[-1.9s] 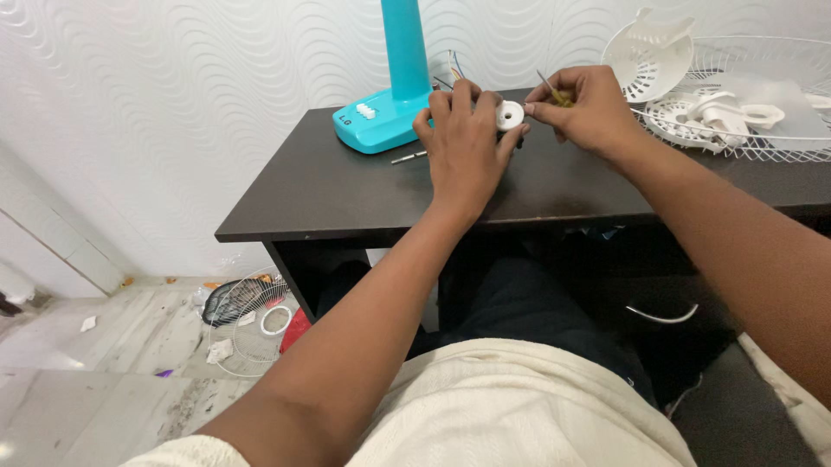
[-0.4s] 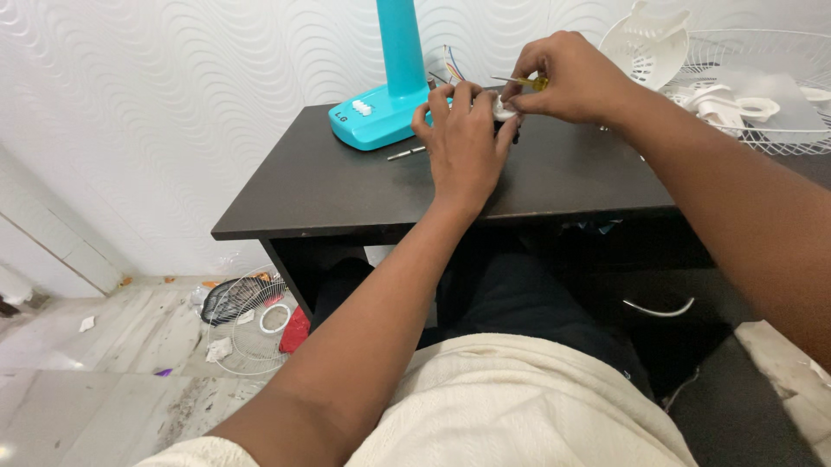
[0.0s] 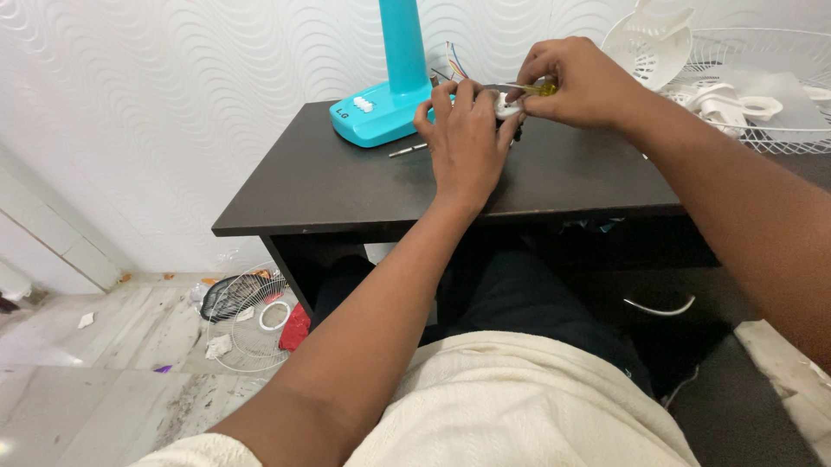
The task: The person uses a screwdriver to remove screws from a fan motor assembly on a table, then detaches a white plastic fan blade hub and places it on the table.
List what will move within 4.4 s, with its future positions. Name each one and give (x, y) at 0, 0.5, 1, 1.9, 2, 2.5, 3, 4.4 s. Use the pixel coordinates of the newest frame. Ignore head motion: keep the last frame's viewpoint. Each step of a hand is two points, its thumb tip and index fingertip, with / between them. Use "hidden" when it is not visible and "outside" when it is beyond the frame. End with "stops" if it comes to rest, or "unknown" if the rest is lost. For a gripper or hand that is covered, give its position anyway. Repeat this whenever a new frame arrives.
yellow screwdriver: (538, 88) (534, 92) (530, 79) (528, 86) (529, 83) (534, 58) (542, 59) (508, 41)
right hand: (524, 106)/(521, 94) (519, 111)/(514, 95) (517, 102)/(512, 90) (516, 109)/(517, 89) (516, 108)/(517, 94) (542, 81)/(544, 57) (560, 74)/(548, 38) (503, 40)/outside

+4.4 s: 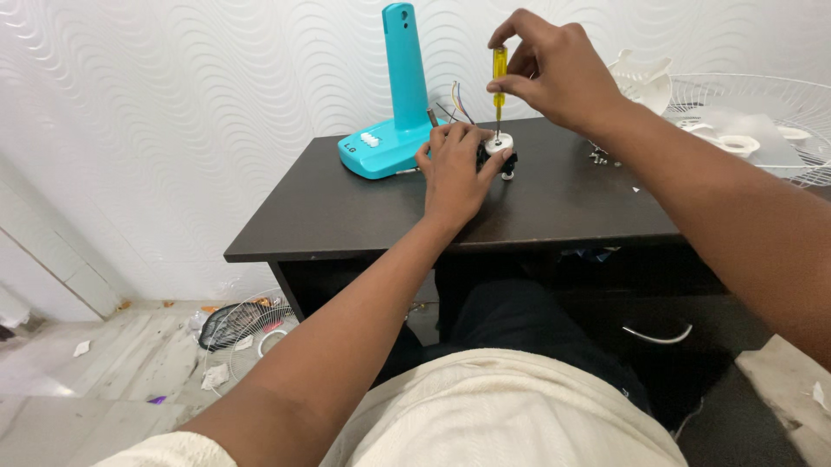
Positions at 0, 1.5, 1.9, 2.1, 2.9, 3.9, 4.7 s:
left hand: (509, 154)/(491, 137) (508, 154)/(489, 137) (509, 153)/(491, 137) (502, 133)/(480, 111) (500, 94)/(497, 90) (518, 95)/(494, 94) (506, 96)/(500, 89)
right hand: (494, 85)/(501, 47) (471, 62)/(483, 53) (478, 64)/(483, 51) (486, 59)/(476, 44) (484, 66)/(479, 56) (489, 62)/(513, 53) (491, 58)/(486, 46)

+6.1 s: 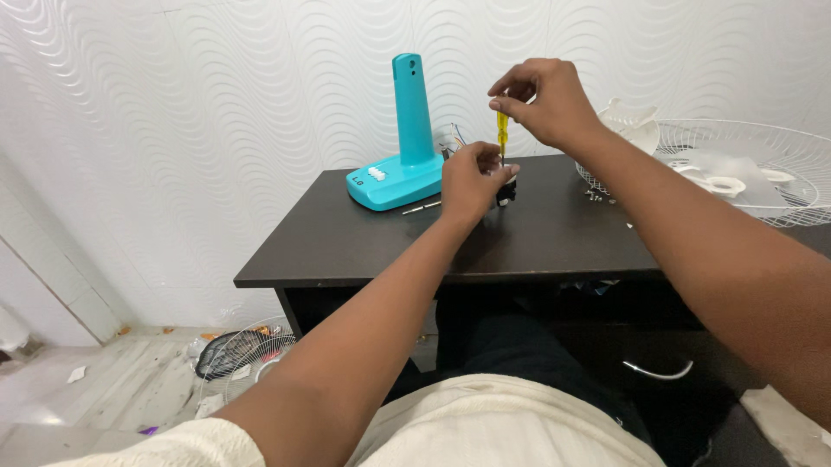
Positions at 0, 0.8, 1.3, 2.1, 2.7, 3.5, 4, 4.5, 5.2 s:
yellow screwdriver: (503, 130) (504, 129) (511, 129) (506, 126) (511, 124) (513, 127) (508, 127) (522, 116) (524, 118)
left hand: (517, 167)/(499, 150) (505, 203)/(454, 173) (504, 203)/(457, 174) (503, 204)/(453, 172) (506, 202)/(451, 169) (505, 209)/(452, 170) (502, 211)/(453, 168) (494, 171)/(418, 136) (501, 178)/(490, 160)
right hand: (493, 105)/(496, 93) (500, 111)/(497, 100) (497, 112)/(520, 95) (504, 110)/(507, 96) (501, 109)/(496, 84) (509, 148)/(505, 134) (501, 149)/(508, 137) (515, 140)/(518, 78) (521, 118)/(526, 83)

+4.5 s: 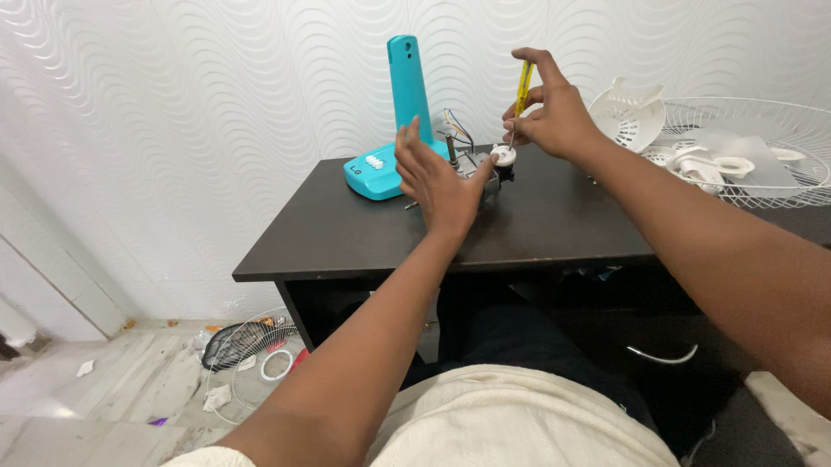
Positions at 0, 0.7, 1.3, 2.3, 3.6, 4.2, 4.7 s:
yellow screwdriver: (521, 97) (522, 99) (515, 108) (496, 111) stops
left hand: (493, 155)/(413, 121) (500, 163)/(488, 145) (508, 170)/(495, 122) (511, 159)/(484, 127) (506, 158)/(481, 128) (507, 158)/(482, 118) (505, 157)/(483, 125)
right hand: (514, 123)/(516, 57) (520, 100)/(524, 62) (506, 104)/(511, 73) (488, 99)/(483, 87) (478, 97)/(507, 84) (493, 104)/(483, 79) (486, 111)/(488, 84)

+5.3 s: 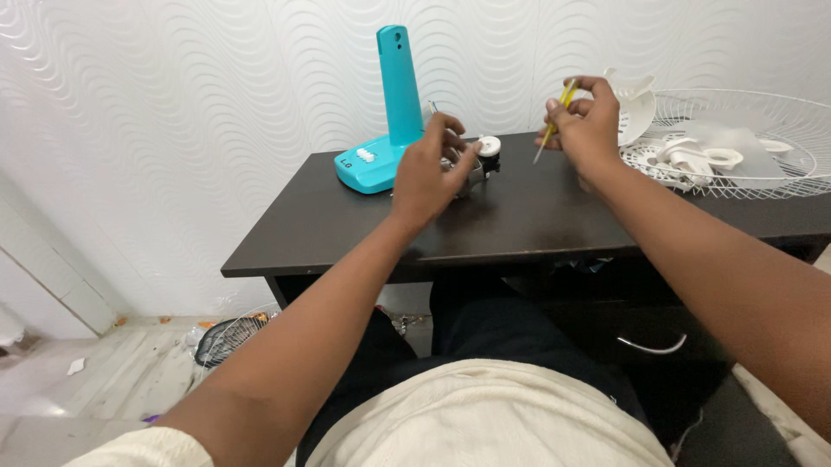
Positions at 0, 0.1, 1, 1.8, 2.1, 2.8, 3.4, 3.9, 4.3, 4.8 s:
yellow screwdriver: (556, 119) (558, 146) (535, 179) (529, 174) hidden hidden hidden hidden hidden hidden
metal fan motor with white gear wheel: (465, 166) (465, 166) (465, 171) (465, 171) (468, 170) (497, 169) (486, 173) (478, 179) stops
left hand: (476, 149)/(455, 137) (449, 145)/(425, 149) (457, 195)/(428, 148) (451, 203)/(426, 153) (449, 180)/(432, 152) (443, 163)/(452, 163) (459, 205)/(440, 155) (462, 207)/(446, 160) (452, 177)/(447, 152) (463, 204)/(447, 159)
right hand: (553, 103)/(568, 85) (552, 131)/(564, 118) (536, 187)/(537, 175) (531, 179)/(535, 169) (483, 154)/(499, 167) (475, 174)/(521, 138) (492, 204)/(505, 161) (490, 213)/(491, 150) (490, 216)/(491, 150) (491, 211)/(496, 155)

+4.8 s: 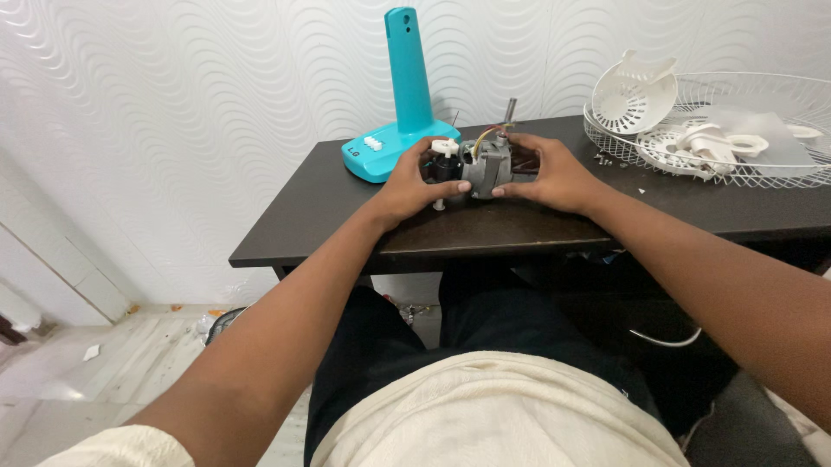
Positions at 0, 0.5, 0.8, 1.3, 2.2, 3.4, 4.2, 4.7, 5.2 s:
metal fan motor with white gear wheel: (478, 166) (477, 161) (486, 160) (496, 159) (478, 161) (472, 159) (442, 130) (438, 128) (445, 137)
small metal screw: hidden hidden hidden hidden hidden hidden (492, 141) (465, 142) (470, 147)
left hand: (467, 190)/(451, 143) (464, 193)/(459, 143) (461, 192)/(457, 140) (459, 189)/(461, 140) (476, 201)/(451, 132) (480, 192)/(449, 136) (454, 162)/(424, 121) (452, 162)/(423, 117) (456, 174)/(428, 117)
right hand: (496, 197)/(502, 138) (510, 176)/(504, 143) (519, 175)/(510, 147) (498, 177)/(502, 165) (526, 158)/(488, 134) (575, 140)/(581, 132) (497, 145)/(496, 137) (471, 141)/(470, 134) (475, 151)/(479, 143)

